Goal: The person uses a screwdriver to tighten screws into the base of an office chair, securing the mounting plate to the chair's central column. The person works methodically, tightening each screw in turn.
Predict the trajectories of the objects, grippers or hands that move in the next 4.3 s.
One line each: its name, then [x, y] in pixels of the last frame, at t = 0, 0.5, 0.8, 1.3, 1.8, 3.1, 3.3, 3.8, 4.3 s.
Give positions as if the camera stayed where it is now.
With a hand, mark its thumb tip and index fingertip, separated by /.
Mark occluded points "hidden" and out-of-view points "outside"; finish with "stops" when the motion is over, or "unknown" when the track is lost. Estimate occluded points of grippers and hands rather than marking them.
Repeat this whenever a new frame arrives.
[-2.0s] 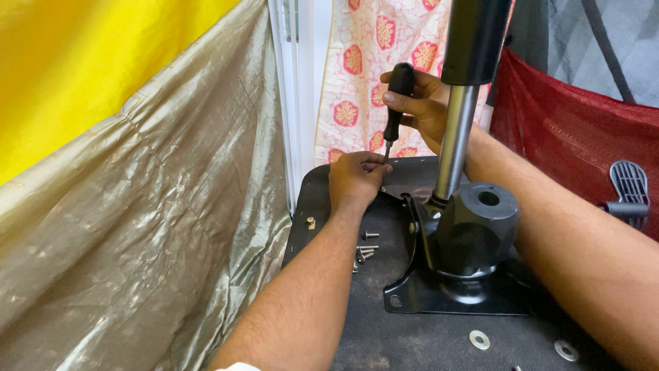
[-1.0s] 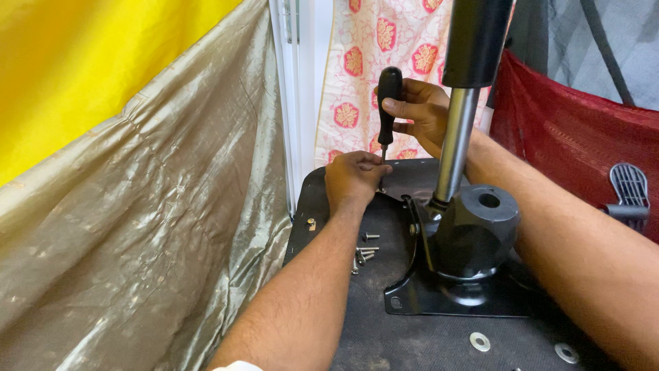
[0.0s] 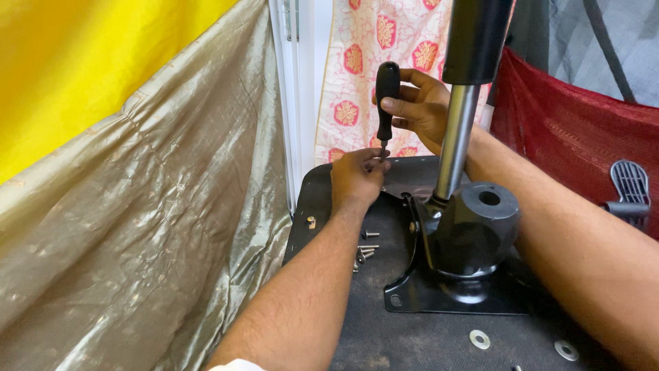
left hand: [386, 165]/[385, 153] [383, 167]/[382, 158] [378, 163]/[384, 150] [392, 165]/[381, 159] [383, 163]/[383, 156] [389, 163]/[385, 153] [387, 167]/[380, 159] [384, 169]/[384, 160] [394, 173]/[379, 168]
right hand: [383, 105]/[385, 77] [385, 105]/[382, 80] [389, 96]/[383, 80] [386, 100]/[381, 85] [391, 92]/[384, 78] [385, 101]/[378, 83] [385, 102]/[379, 87] [392, 94]/[379, 82] [383, 105]/[376, 88]

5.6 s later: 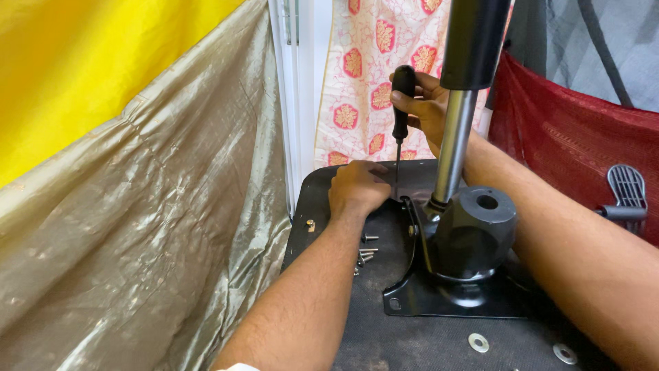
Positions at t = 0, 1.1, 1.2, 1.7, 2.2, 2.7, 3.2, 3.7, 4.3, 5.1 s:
black-handled screwdriver: [401, 120] [409, 123] [409, 124] [408, 125] [407, 122] [408, 122] [407, 129] stops
left hand: [380, 188]/[385, 170] [382, 191]/[378, 184] [377, 190]/[379, 186] [375, 190]/[377, 183] [375, 182]/[370, 178] [380, 188]/[368, 184] [375, 190]/[379, 183] [387, 186]/[373, 189] [380, 190]/[376, 183] [373, 181]/[372, 181]
right hand: [392, 98]/[393, 79] [406, 100]/[405, 94] [407, 101]/[406, 95] [407, 103]/[407, 101] [406, 101]/[406, 97] [407, 102]/[407, 93] [399, 120]/[400, 107] stops

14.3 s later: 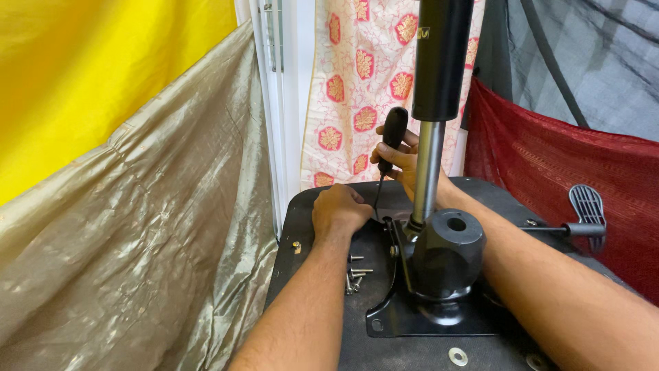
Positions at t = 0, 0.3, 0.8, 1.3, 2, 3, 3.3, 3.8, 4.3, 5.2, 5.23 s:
black-handled screwdriver: [388, 154] [388, 153] [388, 152] [389, 152] [389, 153] [388, 152] [389, 152] [388, 153] [388, 153] [398, 141] [405, 135]
silver screw: hidden hidden hidden hidden hidden hidden [368, 228] [353, 254] stops
small metal washer: hidden hidden hidden hidden hidden hidden hidden [356, 211] [348, 242] stops
left hand: [362, 211]/[359, 204] [364, 208]/[359, 203] [371, 195]/[361, 200] [369, 211]/[352, 205] [369, 214]/[365, 207] [363, 193]/[358, 194] [375, 219]/[378, 220] [350, 209]/[357, 203] [339, 189]/[346, 188] [377, 210]/[380, 190] [375, 209]/[379, 190]
right hand: [379, 147]/[378, 133] [380, 146]/[378, 132] [380, 145]/[378, 131] [380, 145]/[379, 132] [381, 146]/[380, 131] [380, 146]/[378, 131] [380, 145]/[379, 131] [379, 145]/[378, 132] [380, 146]/[379, 133] [389, 137]/[394, 124] [397, 127]/[400, 119]

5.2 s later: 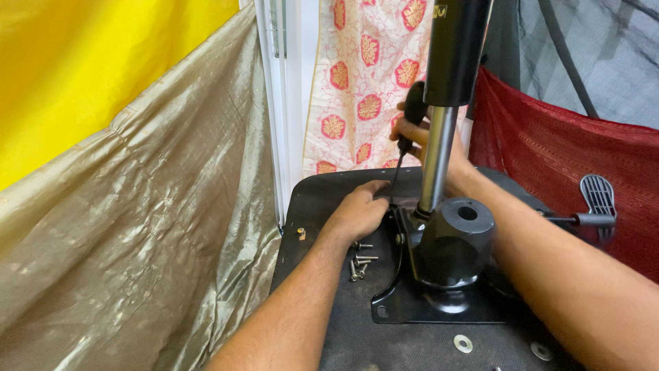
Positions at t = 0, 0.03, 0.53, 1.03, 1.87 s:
black-handled screwdriver: [408, 130] [414, 123] [532, 74] [633, 160] outside
left hand: [384, 200]/[387, 179] [382, 199]/[386, 179] [442, 130]/[452, 132] outside/[637, 221] outside/[636, 277]
right hand: [399, 125]/[404, 112] [407, 115]/[411, 106] [531, 52]/[522, 49] [614, 126]/[600, 120] outside

